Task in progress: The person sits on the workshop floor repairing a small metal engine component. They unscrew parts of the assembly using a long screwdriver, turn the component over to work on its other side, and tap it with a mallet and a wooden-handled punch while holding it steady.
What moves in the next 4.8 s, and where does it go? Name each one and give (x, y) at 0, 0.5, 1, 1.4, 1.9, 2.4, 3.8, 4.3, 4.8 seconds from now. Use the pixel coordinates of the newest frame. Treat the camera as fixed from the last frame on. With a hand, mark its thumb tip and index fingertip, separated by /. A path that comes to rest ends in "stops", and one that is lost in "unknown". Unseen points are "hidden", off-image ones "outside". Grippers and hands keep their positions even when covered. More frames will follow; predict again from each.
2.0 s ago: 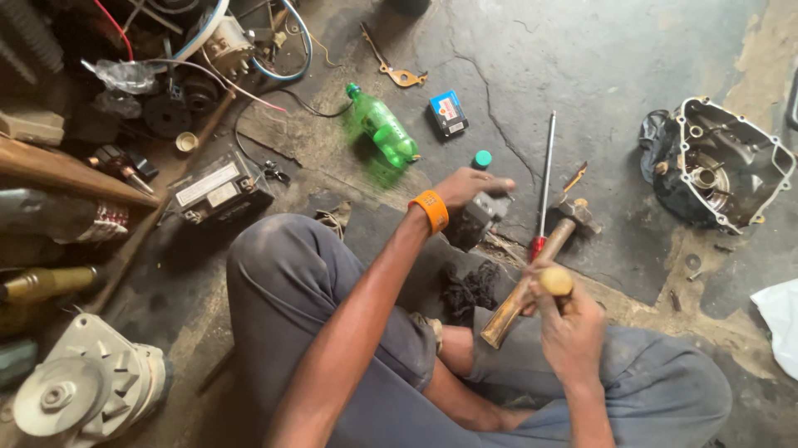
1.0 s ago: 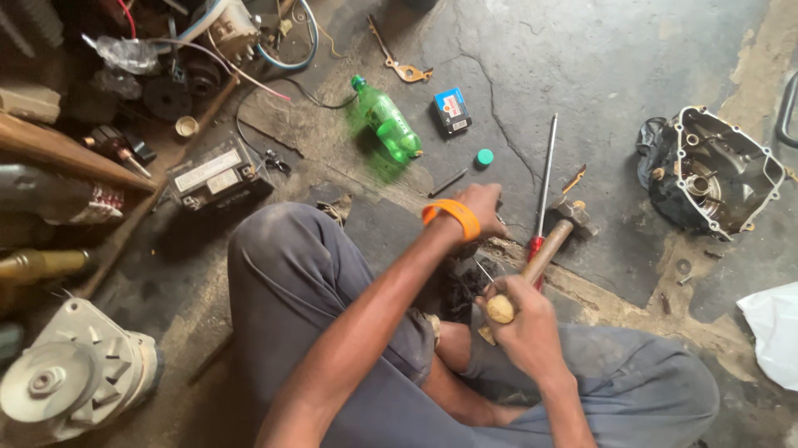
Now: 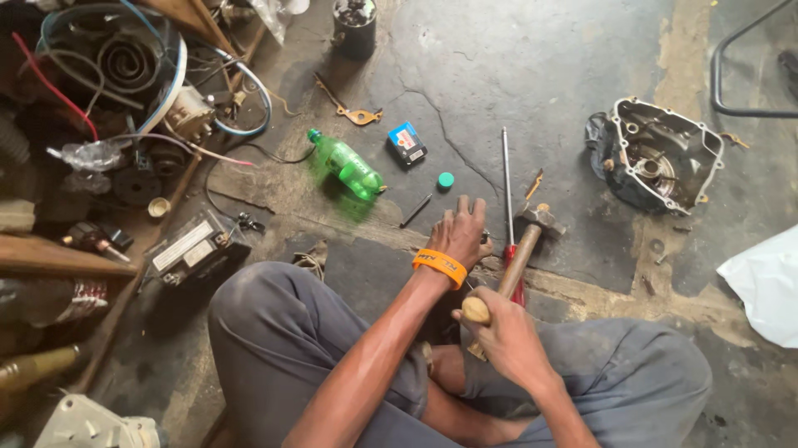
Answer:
small dark metal engine component: (480, 244) (487, 243) (484, 238) (479, 232) (489, 239) (466, 231) (462, 250) (461, 251) (443, 242)
screwdriver with round wooden handle: (474, 306) (470, 320) (468, 316) (479, 305) (500, 300) (524, 325) (539, 288) (544, 290) (546, 281)
left hand: (487, 241)/(476, 212) (486, 242)/(476, 214) (481, 236)/(469, 210) (477, 232)/(459, 203) (481, 236)/(469, 212) (470, 227)/(452, 201) (483, 216)/(458, 213) (479, 215)/(457, 210) (535, 236)/(538, 238)
right hand: (461, 315)/(477, 312) (477, 341)/(474, 318) (483, 331)/(472, 303) (472, 321)/(480, 283) (490, 295)/(495, 295) (507, 317)/(510, 324) (532, 296)/(543, 274) (537, 297)/(549, 275) (561, 281)/(558, 266)

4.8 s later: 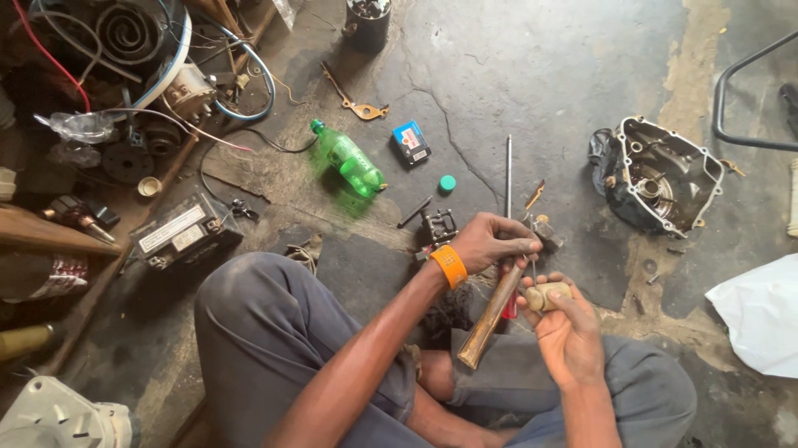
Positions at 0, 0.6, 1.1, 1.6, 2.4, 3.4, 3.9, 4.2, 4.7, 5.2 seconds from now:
small dark metal engine component: (438, 231) (438, 231) (438, 231) (450, 250) (458, 241) (472, 240) (481, 236) (487, 237) (490, 250) (483, 255)
screwdriver with round wooden handle: (540, 291) (545, 293) (543, 296) (540, 301) (518, 303) (520, 303) (525, 307) (531, 309) (542, 316) (550, 316)
left hand: (533, 246)/(536, 248) (457, 169)/(466, 172) (478, 191)/(485, 198) (450, 214)/(429, 208) (462, 249)/(434, 206) (477, 256)/(441, 238) (480, 258)/(448, 242) (484, 254)/(451, 242) (494, 264)/(468, 246) (505, 259)/(477, 245)
right hand: (555, 293)/(553, 277) (562, 295)/(560, 279) (562, 297)/(556, 278) (551, 298)/(548, 279) (500, 302)/(510, 290) (502, 303)/(512, 291) (507, 304)/(516, 294) (515, 306)/(524, 296) (527, 312)/(540, 298) (532, 313)/(544, 298)

